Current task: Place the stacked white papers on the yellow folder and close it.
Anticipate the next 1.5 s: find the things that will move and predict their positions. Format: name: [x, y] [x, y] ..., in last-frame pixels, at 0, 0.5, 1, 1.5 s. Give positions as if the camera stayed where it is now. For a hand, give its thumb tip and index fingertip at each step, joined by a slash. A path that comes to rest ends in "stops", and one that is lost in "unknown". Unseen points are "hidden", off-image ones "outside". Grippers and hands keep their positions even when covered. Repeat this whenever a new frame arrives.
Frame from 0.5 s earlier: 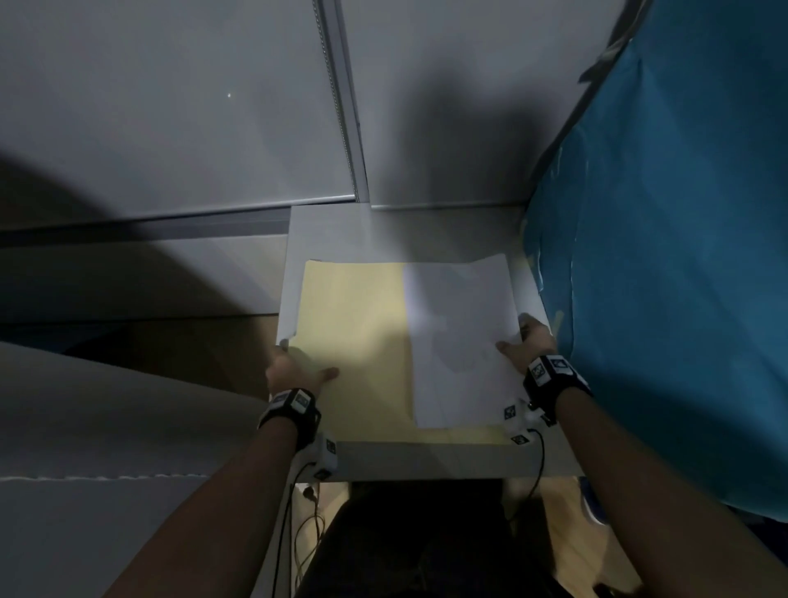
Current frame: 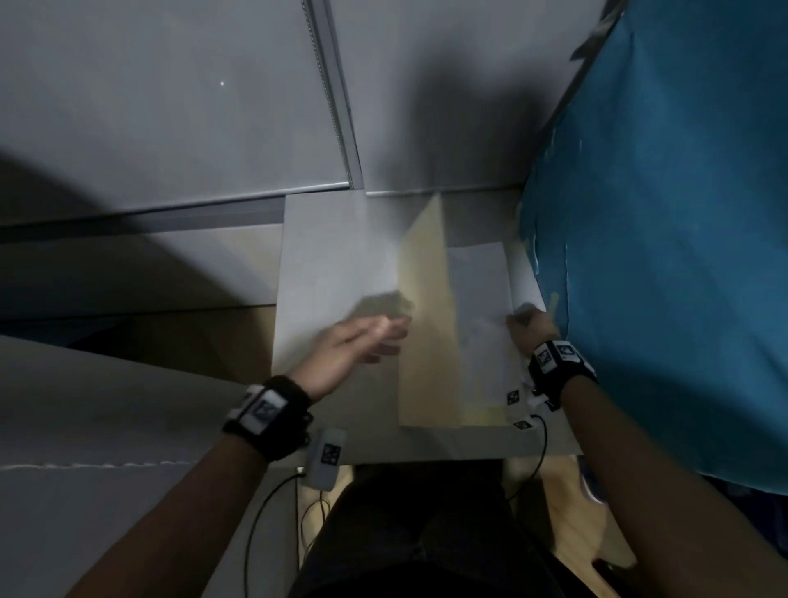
yellow folder: [431, 330] [441, 340] [370, 294] [338, 275]
stack of white papers: [478, 325] [484, 291] [418, 241] [387, 233]
left hand: [384, 315]/[401, 323] [427, 377]/[392, 345] [349, 331]/[328, 310] [338, 347]/[301, 302]
right hand: [509, 316]/[516, 325] [507, 308]/[489, 337] [420, 312]/[432, 296] [395, 305]/[395, 303]

